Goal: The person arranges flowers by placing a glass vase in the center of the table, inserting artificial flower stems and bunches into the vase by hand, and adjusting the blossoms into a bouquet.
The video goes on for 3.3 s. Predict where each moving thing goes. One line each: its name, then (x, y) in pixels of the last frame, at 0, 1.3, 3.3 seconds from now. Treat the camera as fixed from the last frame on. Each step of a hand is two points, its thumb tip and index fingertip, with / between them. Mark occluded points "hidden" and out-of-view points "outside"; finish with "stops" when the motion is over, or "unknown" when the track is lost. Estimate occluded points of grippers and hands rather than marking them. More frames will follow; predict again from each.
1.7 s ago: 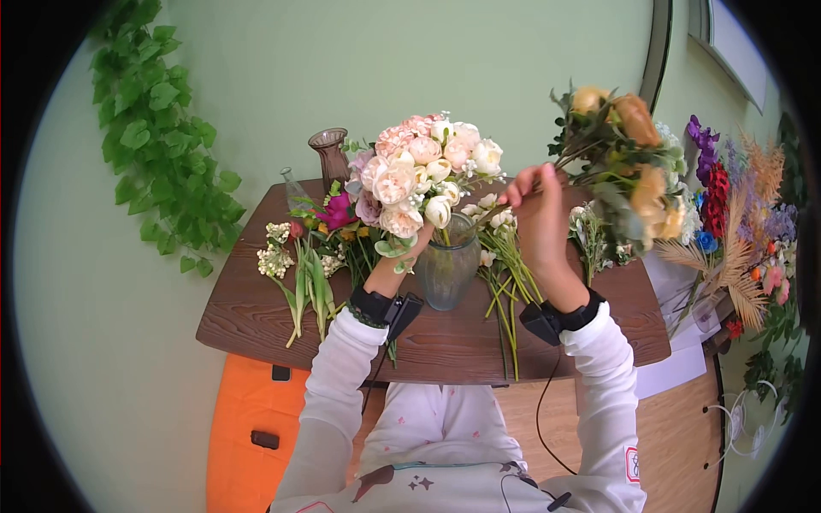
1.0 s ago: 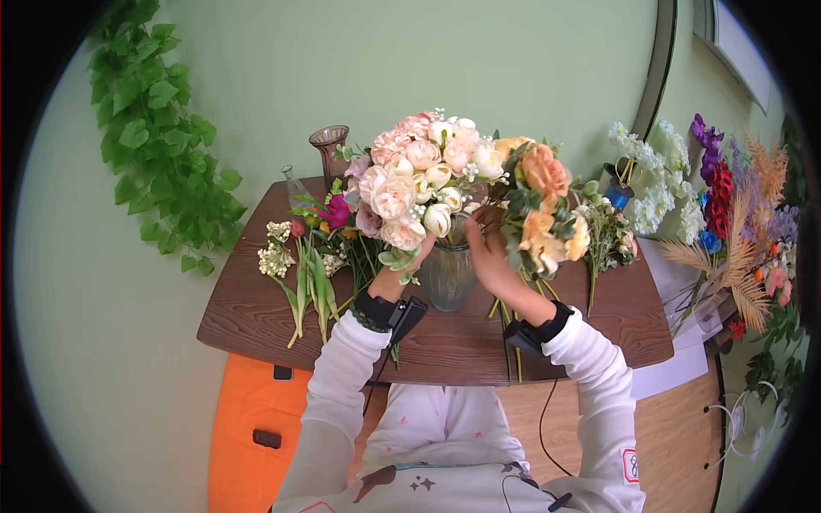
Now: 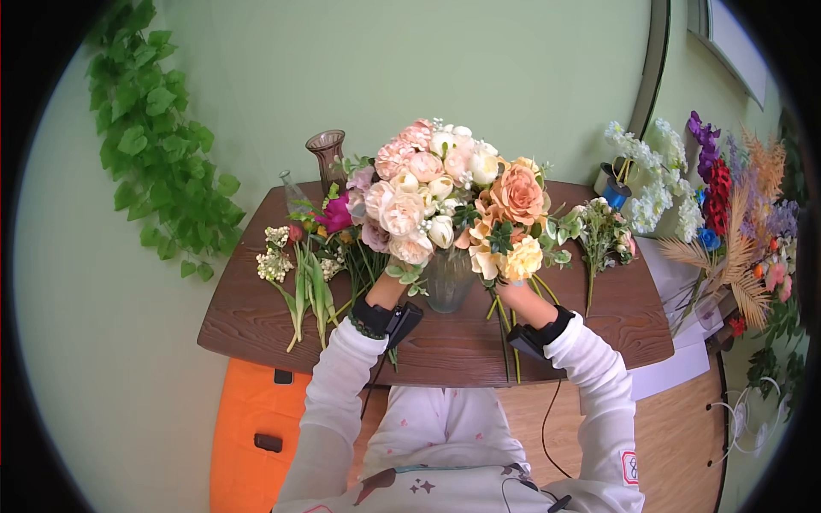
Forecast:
peach and yellow rose bunch: (511, 222) (513, 224) (462, 242)
left hand: (435, 227)/(428, 211) (428, 243)/(419, 219) unknown
right hand: (476, 268)/(480, 239) (473, 278)/(472, 252) (514, 251)/(498, 202)

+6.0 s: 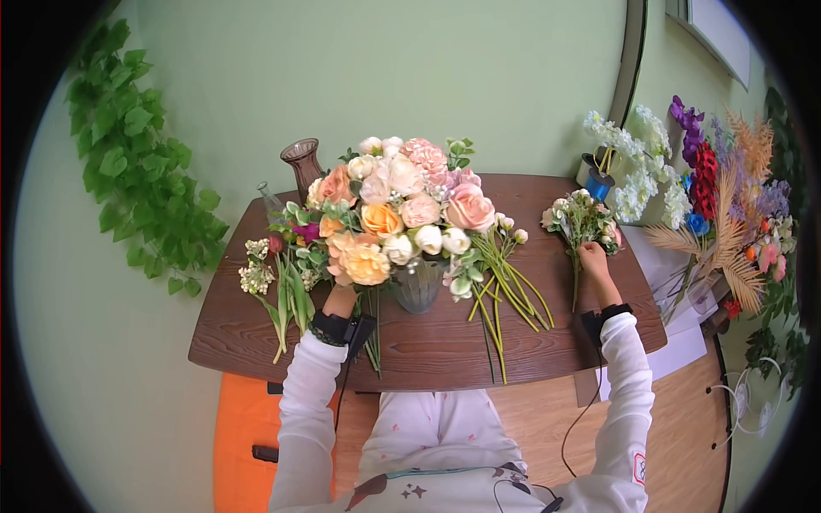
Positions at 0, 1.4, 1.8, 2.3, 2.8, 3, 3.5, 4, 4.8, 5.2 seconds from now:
peach and yellow rose bunch: hidden (330, 200) (323, 203) (320, 213) stops
leafy white bud bunch: (491, 246) (491, 246) (491, 246) (488, 243) (498, 236) (510, 225) (533, 211) (521, 232) (518, 239) (517, 241)
right hand: (578, 247)/(580, 248) (551, 246)/(558, 241) (493, 254)/(496, 249) (490, 267)/(497, 255) (506, 252)/(510, 250) (520, 241)/(518, 244) (549, 239)/(539, 238) (537, 258)/(533, 260) (521, 276)/(519, 268) (516, 281)/(519, 272)

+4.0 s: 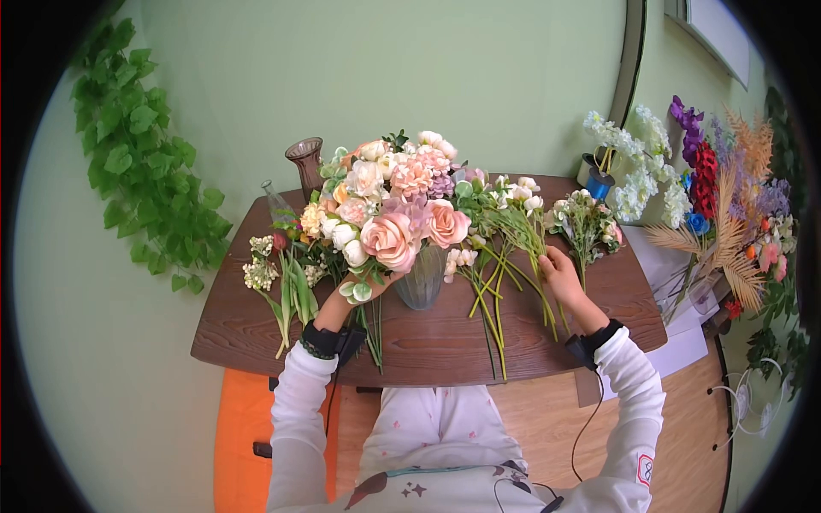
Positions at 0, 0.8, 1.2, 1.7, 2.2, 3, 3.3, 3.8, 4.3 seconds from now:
leafy white bud bunch: (522, 230) (519, 236) (517, 238) (545, 236) (537, 239) (578, 221) (565, 221) (515, 245) (490, 254)
white ranunculus stem: hidden (506, 288) (500, 283) (499, 280) (499, 270) (489, 281) (478, 276) (486, 276) (481, 281)
white ranunculus stem: hidden hidden (505, 280) (511, 267) (510, 264) (499, 268) (497, 274) stops
right hand: (538, 256)/(534, 257) (522, 273)/(520, 266) (517, 277)/(520, 269) (544, 256)/(536, 265) (533, 272)/(527, 277) (586, 243)/(581, 250) (568, 249)/(562, 255) (514, 285)/(522, 274) (512, 286)/(510, 288)

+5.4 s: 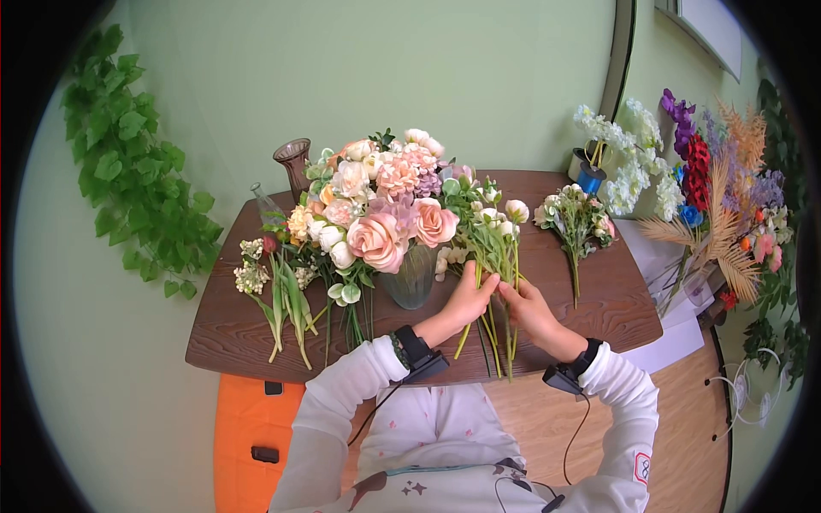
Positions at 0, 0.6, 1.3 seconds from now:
white ranunculus stem: (516, 267) (522, 252) (543, 244)
right hand: (502, 282)/(501, 293) (509, 270)/(504, 272) (538, 253)/(524, 251)

